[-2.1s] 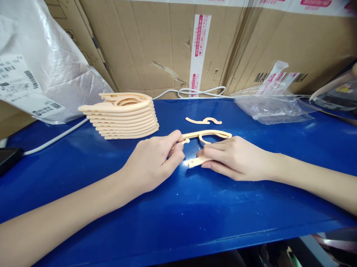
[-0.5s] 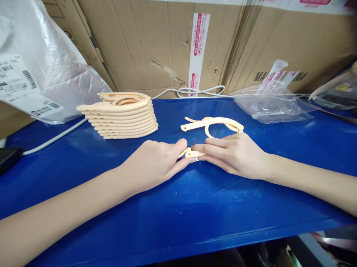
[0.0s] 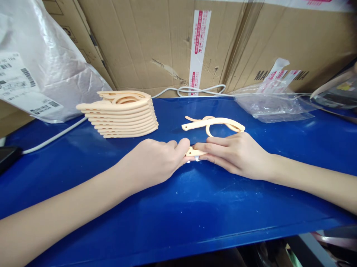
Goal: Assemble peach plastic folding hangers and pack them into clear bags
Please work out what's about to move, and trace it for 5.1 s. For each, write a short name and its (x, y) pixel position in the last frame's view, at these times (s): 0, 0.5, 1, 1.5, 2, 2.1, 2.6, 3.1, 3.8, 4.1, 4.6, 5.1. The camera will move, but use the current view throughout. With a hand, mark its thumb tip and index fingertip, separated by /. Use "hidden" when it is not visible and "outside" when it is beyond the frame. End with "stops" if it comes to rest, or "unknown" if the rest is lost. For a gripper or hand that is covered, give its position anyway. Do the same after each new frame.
peach folding hanger body: (223, 123) (220, 130) (219, 130) (220, 129) (214, 131) (210, 130) (215, 141) (218, 153) (215, 153) stops
small peach hanger hook piece: (184, 154) (183, 157) (183, 160) hidden hidden hidden hidden (138, 154) (190, 159) (190, 158) (194, 160) (195, 166)
left hand: (194, 156)/(175, 158) (192, 155)/(171, 157) (192, 156)/(172, 162) (191, 156)/(180, 162) (189, 153)/(179, 164) (190, 152)/(180, 163) (187, 148)/(176, 159) (192, 167)/(184, 174) (182, 153)/(188, 147) (181, 154)/(192, 151) (181, 156)/(183, 160) (182, 156)/(192, 167)
right hand: (204, 157)/(192, 149) (204, 158)/(191, 153) (204, 160)/(190, 155) (202, 163)/(189, 154) (203, 163)/(193, 155) (206, 157)/(198, 150) (214, 123)/(208, 128) (210, 133)/(202, 137) (208, 136)/(200, 135) (208, 134)/(202, 134) (207, 137)/(199, 135) (207, 137)/(200, 136)

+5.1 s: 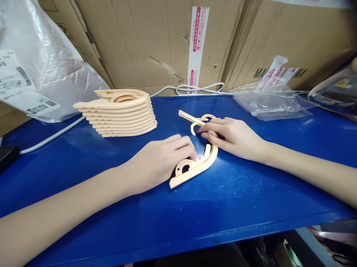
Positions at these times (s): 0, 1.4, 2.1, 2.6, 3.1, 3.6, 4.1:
peach folding hanger body: (213, 152) (198, 152) (178, 159) (174, 150) (174, 150) (174, 154) (187, 154)
small peach hanger hook piece: (194, 163) (183, 141) (182, 141) (182, 138) (183, 138) (182, 137) hidden
small peach hanger hook piece: (205, 117) (205, 117) (202, 118) (208, 116) (210, 126) (213, 142) (209, 134)
left hand: (180, 154)/(191, 164) (180, 144)/(174, 147) (177, 143)/(174, 144) (171, 136)/(172, 142) (169, 137)/(173, 143) (174, 137)/(171, 141) (194, 158)/(189, 156)
right hand: (205, 135)/(198, 134) (203, 159)/(206, 154) (215, 119)/(216, 117) (224, 107)/(223, 110) (207, 133)/(200, 135) (207, 151)/(199, 146) (207, 139)/(209, 140)

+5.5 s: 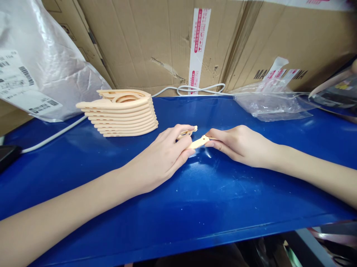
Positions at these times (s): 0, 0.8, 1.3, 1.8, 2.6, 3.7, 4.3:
peach folding hanger body: (194, 144) (195, 144) (194, 146) (194, 149) (183, 160) (180, 158) (186, 155)
small peach hanger hook piece: (185, 134) (185, 136) (184, 138) (185, 139) (191, 142) (178, 130) (181, 137)
small peach hanger hook piece: (212, 139) (212, 142) (216, 144) (219, 148) (217, 143) (206, 168) (200, 152)
left hand: (194, 150)/(194, 149) (193, 149)/(195, 150) (193, 152)/(192, 153) (193, 154)/(189, 159) (184, 144)/(187, 148) (174, 136)/(178, 124) (178, 143)/(181, 129)
right hand: (206, 145)/(208, 146) (208, 144)/(213, 139) (208, 147)/(202, 140) (207, 151)/(200, 145) (222, 163)/(211, 162) (217, 193)/(206, 168) (213, 152)/(203, 155)

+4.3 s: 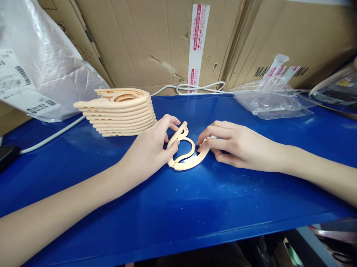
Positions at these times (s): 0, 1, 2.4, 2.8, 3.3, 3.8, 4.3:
peach folding hanger body: (186, 154) (201, 153) (205, 148) (197, 148) (194, 152) (111, 72) (114, 91)
small peach hanger hook piece: (181, 136) (188, 145) (190, 150) (182, 153) hidden hidden hidden
small peach hanger hook piece: (200, 151) (206, 146) (206, 139) (197, 139) hidden hidden hidden
left hand: (177, 142)/(180, 127) (180, 147)/(188, 135) (192, 158)/(194, 132) (193, 162)/(194, 136) (197, 166)/(194, 136) (113, 78)/(100, 29) (108, 96)/(112, 66)
right hand: (213, 150)/(203, 154) (211, 134)/(202, 133) (207, 164)/(206, 137) (207, 165)/(193, 136) (211, 126)/(205, 121) (210, 134)/(203, 127) (211, 134)/(204, 127)

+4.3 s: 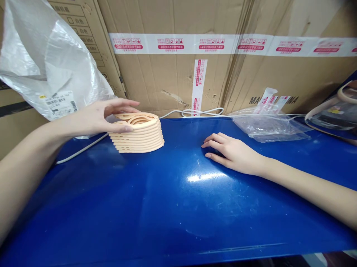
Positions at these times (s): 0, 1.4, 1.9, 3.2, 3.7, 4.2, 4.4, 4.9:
clear plastic bag: (270, 128) (270, 128) (270, 128) (270, 128) (265, 126) (256, 119) (250, 108) (210, 146)
left hand: (134, 127)/(138, 105) (137, 128)/(136, 108) (124, 132)/(129, 109) unknown
right hand: (207, 155)/(203, 149) (207, 155)/(202, 150) (207, 155)/(202, 149) (204, 160)/(197, 146) (242, 132)/(253, 121) (260, 118)/(265, 120) (254, 107)/(254, 104) (203, 174)/(197, 170)

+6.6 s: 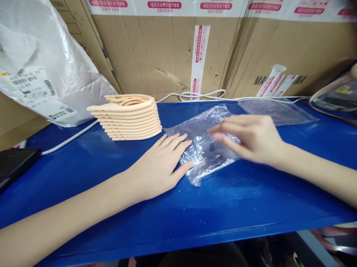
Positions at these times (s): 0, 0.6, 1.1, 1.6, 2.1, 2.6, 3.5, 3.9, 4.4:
peach folding hanger body: (127, 102) (127, 102) (127, 102) (127, 102) (127, 102) (127, 102) (134, 97) (131, 93) (194, 157)
clear plastic bag: (206, 145) (211, 151) (214, 150) (212, 152) (210, 153) (206, 152) (209, 150) (207, 148) (222, 151)
left hand: (194, 163)/(192, 143) (181, 162)/(189, 140) (188, 173)/(186, 139) (184, 176)/(182, 136) (181, 173)/(183, 135) (139, 104)/(133, 72) (136, 97)/(131, 86) (127, 91)/(121, 79) (200, 189)/(187, 135)
right hand: (216, 137)/(215, 134) (220, 130)/(222, 118) (222, 120)/(226, 116) (215, 138)/(218, 138) (233, 164)/(205, 135) (226, 154)/(204, 136) (226, 153)/(208, 138) (229, 151)/(215, 146) (217, 141)/(222, 138)

